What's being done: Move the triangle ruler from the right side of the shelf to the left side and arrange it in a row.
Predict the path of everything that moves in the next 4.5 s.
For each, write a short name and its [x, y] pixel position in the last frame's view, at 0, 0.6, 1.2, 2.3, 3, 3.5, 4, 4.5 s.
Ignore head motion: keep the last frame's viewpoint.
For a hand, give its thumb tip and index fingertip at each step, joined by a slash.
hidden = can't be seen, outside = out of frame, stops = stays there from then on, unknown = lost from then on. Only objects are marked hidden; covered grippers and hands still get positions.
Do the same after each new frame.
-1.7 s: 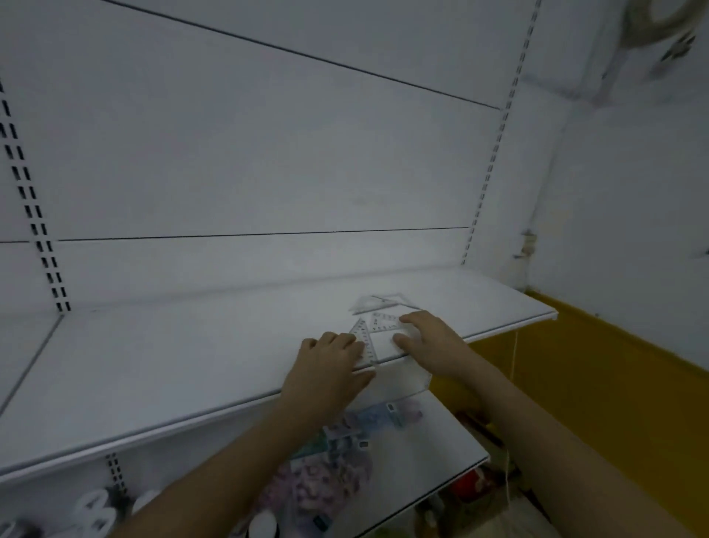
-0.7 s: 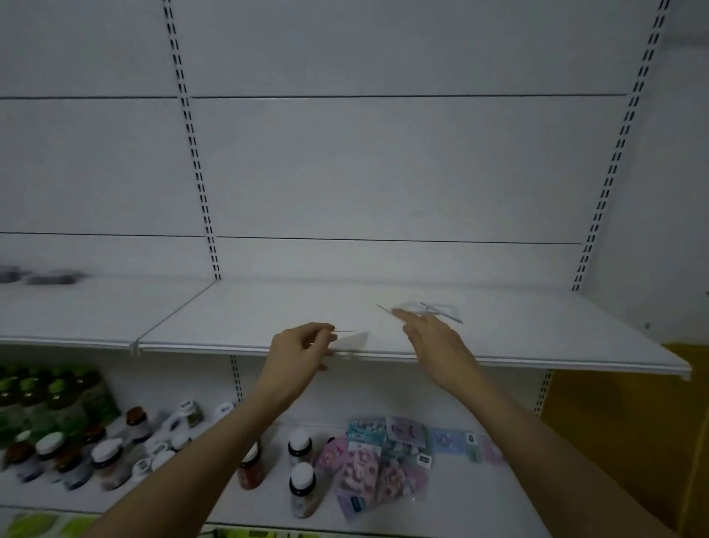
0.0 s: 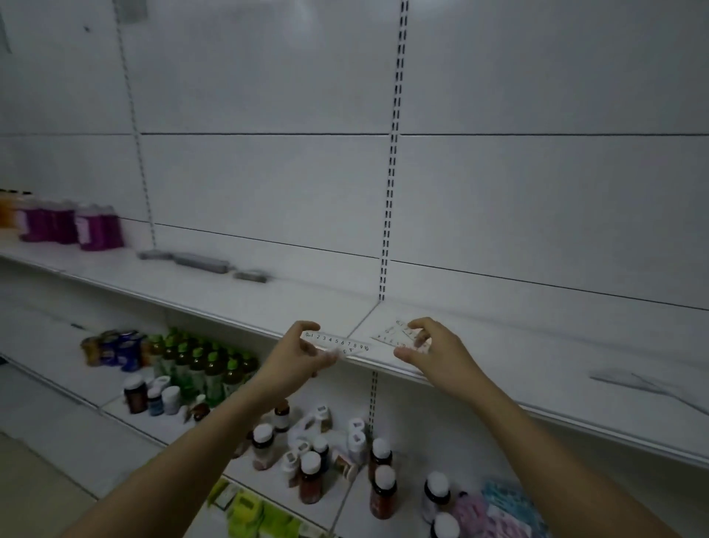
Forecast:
clear triangle ruler with printed scale: [336, 344] [171, 310] [201, 270] [152, 243] [138, 243] hidden hidden hidden
clear triangle ruler with printed scale: [395, 335] [230, 293] [249, 255] [167, 234] [150, 233] [141, 248] [132, 243] hidden
left hand: [335, 351]/[322, 327] [167, 317]/[167, 294] [199, 279]/[200, 262] [146, 247]/[151, 235] [132, 250]/[139, 247] [122, 263]/[134, 261] [143, 257]/[150, 255] [210, 277]/[225, 275]
right hand: [395, 348]/[406, 326] [239, 304]/[252, 281] [254, 265]/[263, 253] [174, 241]/[186, 234] [158, 239]/[170, 234] [150, 253]/[158, 249] [151, 240]/[159, 239] [217, 280]/[236, 282]

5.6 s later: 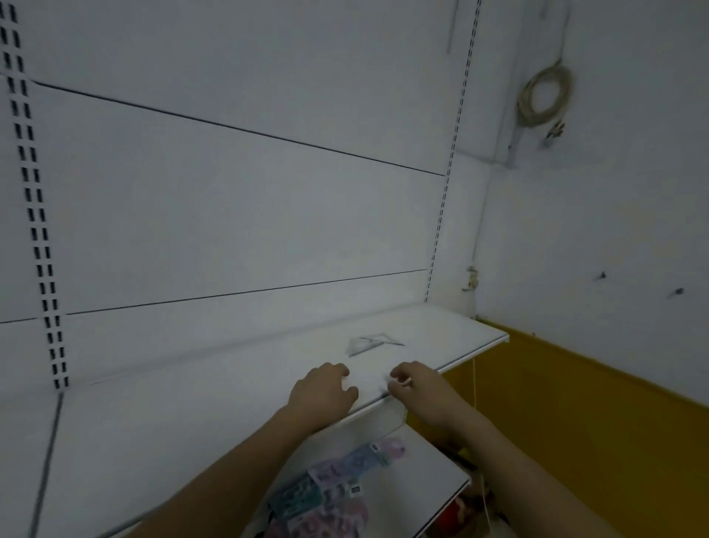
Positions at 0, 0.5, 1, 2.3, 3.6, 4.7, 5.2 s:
clear plastic triangle ruler: [361, 346] [361, 346] [381, 376] outside hidden outside outside
clear plastic triangle ruler: [387, 341] [387, 341] [411, 353] [108, 452] outside hidden hidden
left hand: [357, 383]/[349, 366] [385, 357]/[372, 362] [396, 399]/[395, 382] outside unknown
right hand: [389, 379]/[390, 372] [394, 350]/[392, 345] [435, 371]/[424, 354] [150, 435]/[124, 406] outside outside outside

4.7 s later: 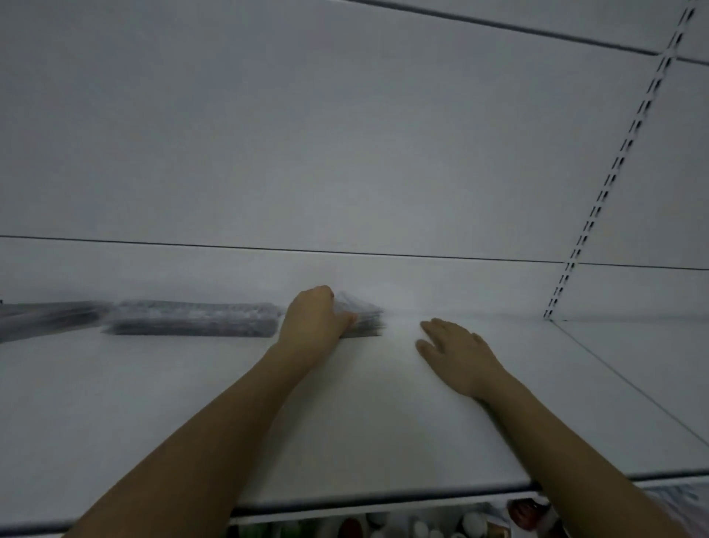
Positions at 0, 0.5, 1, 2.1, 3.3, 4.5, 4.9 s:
clear plastic triangle ruler: [352, 306] [348, 315] [349, 321] hidden hidden hidden hidden
clear plastic triangle ruler: outside outside outside outside outside [668, 478] [418, 342]
left hand: [351, 310]/[330, 307] [341, 318]/[332, 320] [471, 363]/[450, 336] outside outside outside/[691, 528] [411, 433]/[389, 414]
right hand: [421, 340]/[424, 319] [420, 341]/[424, 322] [482, 358]/[477, 346] outside outside outside/[704, 459] [450, 358]/[446, 344]

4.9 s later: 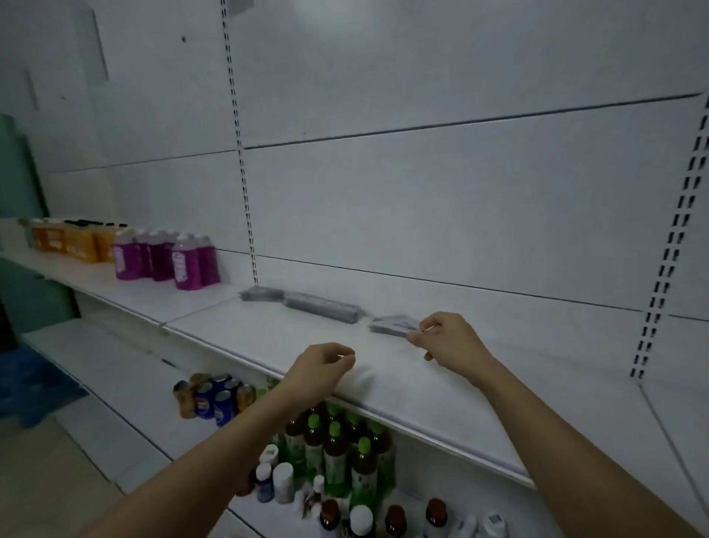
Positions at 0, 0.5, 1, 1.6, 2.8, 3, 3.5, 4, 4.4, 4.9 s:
clear plastic triangle ruler: [401, 326] [385, 296] [371, 305] [372, 298] [363, 297] [360, 296] [352, 287] stops
left hand: [353, 354]/[357, 351] [359, 334]/[361, 324] [354, 327]/[357, 314] [387, 332]/[392, 307] [386, 328]/[386, 323] [384, 326]/[385, 319] [388, 296]/[383, 319] [384, 293]/[384, 315] [379, 320]/[383, 315] [385, 320]/[384, 316]
right hand: [407, 334]/[419, 332] [395, 304]/[405, 300] [399, 321]/[408, 318] [402, 337]/[412, 315] [412, 336]/[419, 318] [418, 339]/[429, 325] [424, 315]/[430, 330] [442, 328]/[441, 335] [431, 337]/[430, 338] [436, 335]/[433, 336]

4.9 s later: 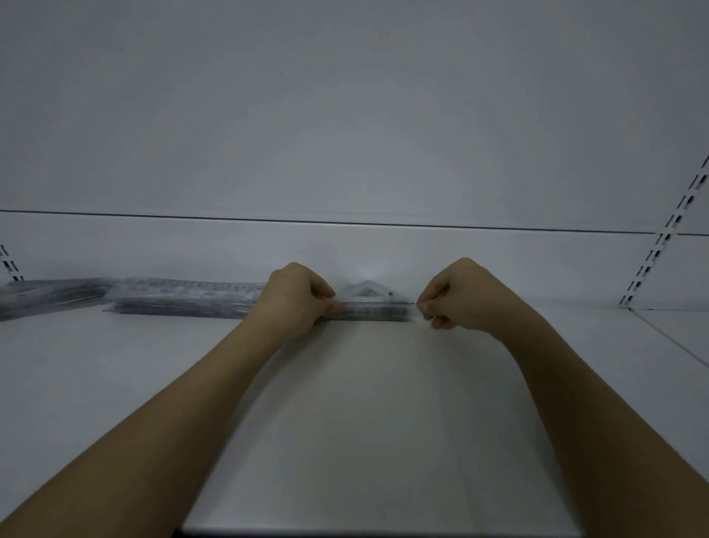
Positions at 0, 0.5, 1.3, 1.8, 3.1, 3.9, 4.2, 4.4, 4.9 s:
clear plastic triangle ruler: [369, 292] [369, 292] [369, 292] [369, 292] [423, 326] [457, 329] [459, 328] [464, 332] [492, 334]
stack of clear triangle rulers: [370, 307] [370, 307] [370, 307] [370, 307] [377, 306] [388, 307] [386, 306] [385, 306] [379, 309]
clear straight ruler: [378, 303] [399, 302] [407, 258] [171, 283] hidden hidden hidden hidden hidden
left hand: [341, 301]/[332, 293] [376, 308]/[384, 288] [369, 238]/[358, 212] [146, 305]/[146, 258] [375, 314]/[377, 275] [394, 308]/[391, 275] [388, 306]/[384, 272] [388, 297]/[386, 264] [394, 276]/[398, 258]
right hand: [427, 308]/[423, 311] [439, 305]/[438, 311] [463, 235]/[456, 244] [214, 263]/[209, 278] [433, 333]/[429, 300] [435, 342]/[454, 317] [442, 342]/[437, 291] [444, 346]/[440, 312] [439, 307]/[452, 303]

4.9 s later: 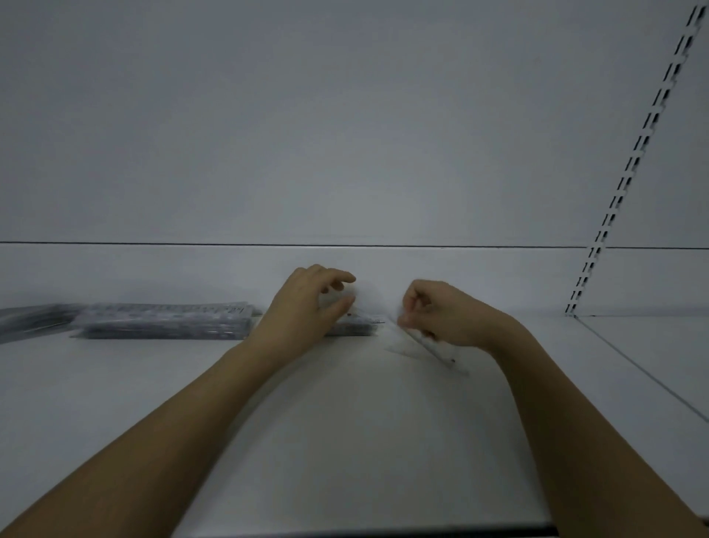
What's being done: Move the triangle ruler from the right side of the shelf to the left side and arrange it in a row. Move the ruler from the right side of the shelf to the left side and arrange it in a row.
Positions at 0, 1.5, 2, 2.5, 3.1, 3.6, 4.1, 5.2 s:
clear plastic triangle ruler: [421, 343] outside [322, 305] [329, 310] [332, 310] [329, 309] [332, 310] hidden
stack of clear triangle rulers: [351, 324] [351, 324] [351, 324] [329, 323] [331, 322] [329, 324] [330, 324] [294, 330]
left hand: [351, 293]/[356, 277] [354, 282]/[367, 281] [279, 266]/[301, 265] [326, 328]/[303, 315] [322, 331]/[310, 324] [307, 339]/[304, 313] [296, 334]/[303, 307] [126, 344]/[152, 297]
right hand: [394, 320]/[407, 316] outside/[366, 488] [352, 307]/[333, 290] [337, 327]/[356, 322] [348, 332]/[358, 315] [354, 331]/[356, 301] [363, 334]/[360, 310] [201, 332]/[203, 289]

